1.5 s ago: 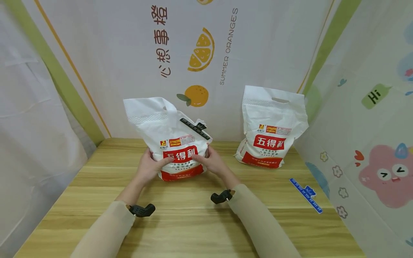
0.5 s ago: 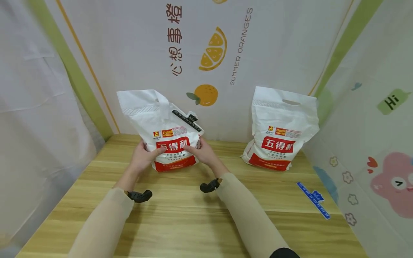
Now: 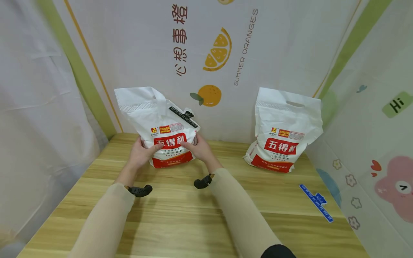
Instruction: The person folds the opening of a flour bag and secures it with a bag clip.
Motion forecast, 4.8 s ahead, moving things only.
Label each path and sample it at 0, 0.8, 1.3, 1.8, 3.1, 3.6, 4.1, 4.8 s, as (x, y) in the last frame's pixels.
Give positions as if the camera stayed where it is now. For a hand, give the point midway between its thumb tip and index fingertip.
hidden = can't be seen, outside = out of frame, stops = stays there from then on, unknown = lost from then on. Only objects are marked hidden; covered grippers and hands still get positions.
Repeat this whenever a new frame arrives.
left hand: (154, 138) (149, 135) (147, 135) (131, 136) (202, 167) (230, 160) (251, 143) (262, 137)
right hand: (180, 138) (177, 136) (178, 137) (195, 136) (265, 164) (287, 158) (304, 149) (291, 141)

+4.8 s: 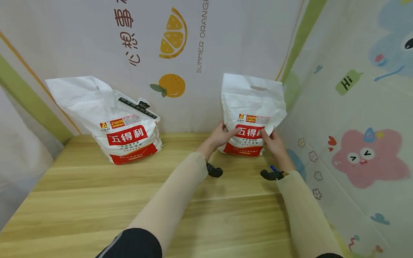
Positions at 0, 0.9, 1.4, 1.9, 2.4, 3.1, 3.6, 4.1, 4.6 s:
white flour bag with red label: (251, 119) (244, 123) (235, 128) (229, 130) (221, 132) (206, 137) (196, 140) (190, 142) (186, 143)
left hand: (231, 125) (225, 134) (214, 141) (207, 143) (200, 145) (186, 151) (174, 154) (168, 157) (164, 159)
right hand: (260, 127) (253, 134) (245, 137) (238, 139) (232, 141) (219, 146) (209, 149) (204, 151) (201, 153)

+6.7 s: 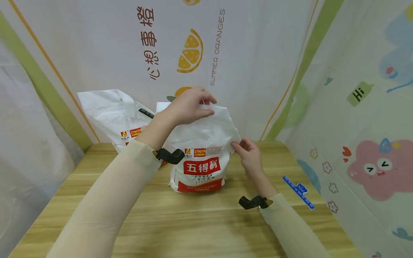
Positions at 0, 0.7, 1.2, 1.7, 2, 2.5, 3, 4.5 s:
left hand: (211, 109) (215, 120) (212, 123) (208, 125) (209, 126) stops
right hand: (229, 141) (236, 144) (227, 144) (225, 143) (225, 143) (225, 141) (223, 137) (221, 136)

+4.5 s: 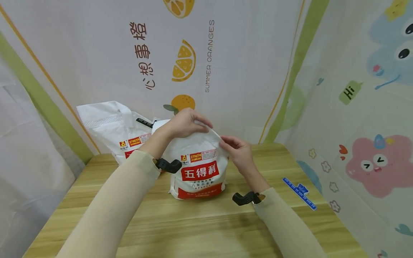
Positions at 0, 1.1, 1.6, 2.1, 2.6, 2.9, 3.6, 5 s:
left hand: (207, 129) (203, 129) (201, 128) (198, 127) (201, 128) stops
right hand: (217, 140) (223, 148) (224, 148) (224, 149) (218, 142) (214, 139) (212, 136) (223, 148)

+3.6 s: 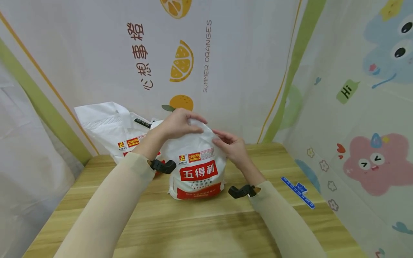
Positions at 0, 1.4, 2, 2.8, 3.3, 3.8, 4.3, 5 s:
blue bag clip: (299, 191) (299, 191) (299, 191) (299, 191) (299, 191) (296, 192) (292, 192) (282, 162)
right hand: (210, 136) (222, 147) (224, 151) (266, 161) (293, 186) (297, 188) (293, 188) (285, 162)

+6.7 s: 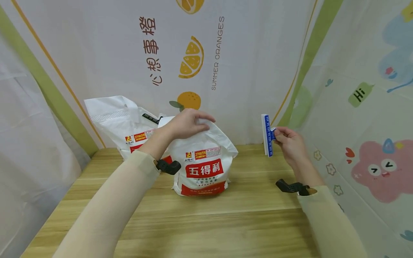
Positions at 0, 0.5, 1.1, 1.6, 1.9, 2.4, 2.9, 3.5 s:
blue bag clip: (268, 135) (250, 131) (235, 136) (227, 139) (225, 139) stops
right hand: (272, 130) (253, 126) (236, 130) (228, 133) (226, 133) (223, 133) (233, 149) (232, 156)

